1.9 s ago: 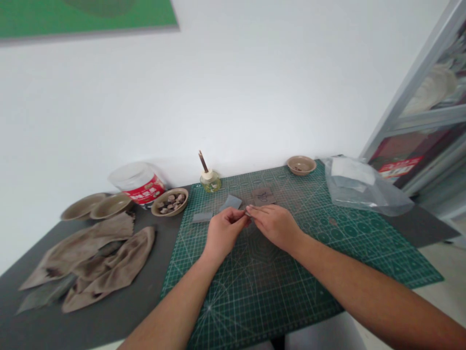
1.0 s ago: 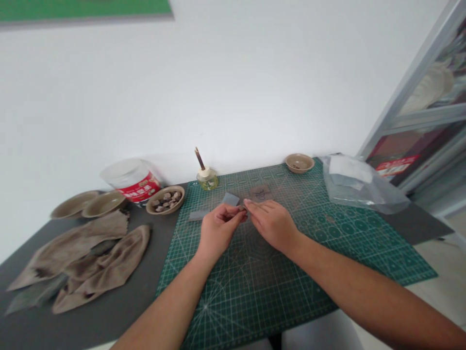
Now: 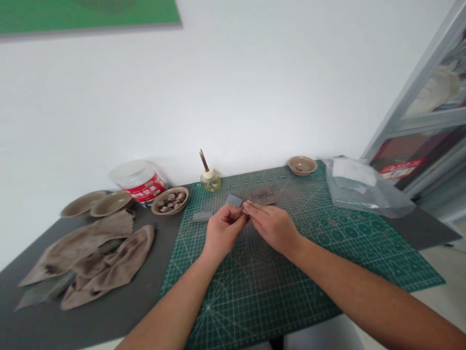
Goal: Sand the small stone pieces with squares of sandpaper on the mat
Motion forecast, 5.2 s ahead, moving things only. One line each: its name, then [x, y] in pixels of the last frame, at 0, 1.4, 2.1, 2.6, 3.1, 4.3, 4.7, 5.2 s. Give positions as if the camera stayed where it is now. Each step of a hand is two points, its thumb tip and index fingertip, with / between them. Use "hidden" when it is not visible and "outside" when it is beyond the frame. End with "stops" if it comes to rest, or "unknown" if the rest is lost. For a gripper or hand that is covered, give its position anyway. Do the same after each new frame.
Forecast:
worn grey-brown sandpaper square: [245, 209] [254, 203] [246, 210] [252, 209] [250, 208] [256, 217] [248, 224] [252, 224]
left hand: [247, 216]/[242, 219] [247, 214]/[243, 206] [250, 218]/[244, 222] [248, 215]/[241, 218] [248, 215]/[243, 217] [245, 213]/[248, 212] [249, 215]/[248, 218] [248, 219]/[245, 223]
right hand: [253, 216]/[244, 205] [259, 211]/[252, 198] [254, 219]/[246, 207] [258, 216]/[251, 204] [256, 217]/[248, 205] [256, 210]/[258, 209] [253, 220]/[255, 216] [256, 219]/[252, 211]

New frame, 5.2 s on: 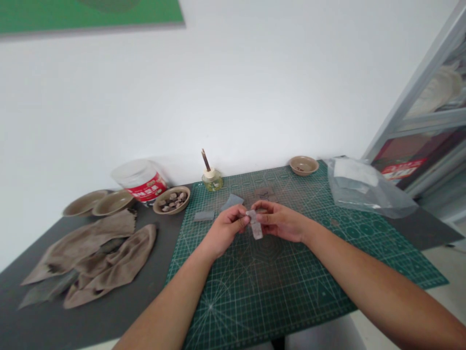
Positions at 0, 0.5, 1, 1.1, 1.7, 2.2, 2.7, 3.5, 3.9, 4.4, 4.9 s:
worn grey-brown sandpaper square: [255, 224] [256, 225] [260, 233] [262, 233] [259, 236] [258, 234] stops
left hand: [251, 219]/[247, 223] [251, 220]/[246, 227] [254, 227]/[252, 221] [257, 233]/[253, 228] [251, 236]/[254, 230] [255, 235]/[259, 225] [262, 243]/[265, 229] [263, 248]/[266, 224] [261, 246]/[264, 227] [263, 247]/[264, 228] [263, 247]/[265, 224]
right hand: [258, 219]/[254, 211] [255, 225]/[255, 218] [259, 235]/[258, 217] [260, 235]/[258, 221] [256, 235]/[257, 229] [263, 235]/[264, 230] [266, 238]/[265, 239] [267, 240]/[267, 241] [268, 238]/[266, 240] [272, 244]/[270, 246] [269, 238]/[271, 240]

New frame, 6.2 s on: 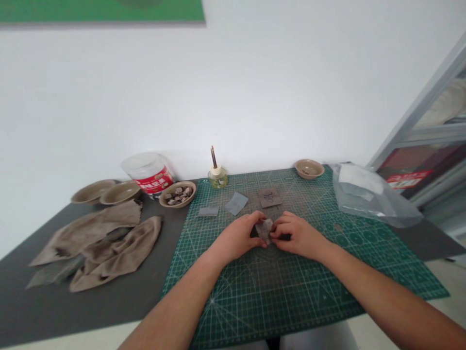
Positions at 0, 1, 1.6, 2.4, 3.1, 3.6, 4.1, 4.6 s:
worn grey-brown sandpaper square: [264, 231] [265, 231] [264, 230] [264, 232] [268, 236] [266, 231] [268, 229] [274, 225]
left hand: [265, 246]/[268, 223] [265, 246]/[267, 223] [266, 247]/[268, 223] [266, 247]/[267, 224] [266, 237]/[271, 232] [254, 215]/[255, 210] [251, 215]/[252, 210] [251, 215]/[250, 212]
right hand: [272, 241]/[273, 243] [274, 241]/[273, 241] [273, 242]/[273, 242] [270, 240]/[272, 241] [269, 231]/[272, 227] [267, 249]/[265, 219] [264, 231]/[269, 221] [268, 234]/[270, 227]

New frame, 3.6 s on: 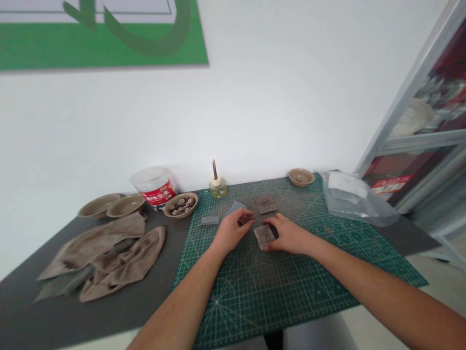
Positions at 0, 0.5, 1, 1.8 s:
worn grey-brown sandpaper square: [264, 236] [266, 234] [271, 230] [267, 206]
right hand: [266, 252]/[263, 225] [262, 235]/[267, 226] [266, 237]/[268, 231] [264, 212]/[264, 210]

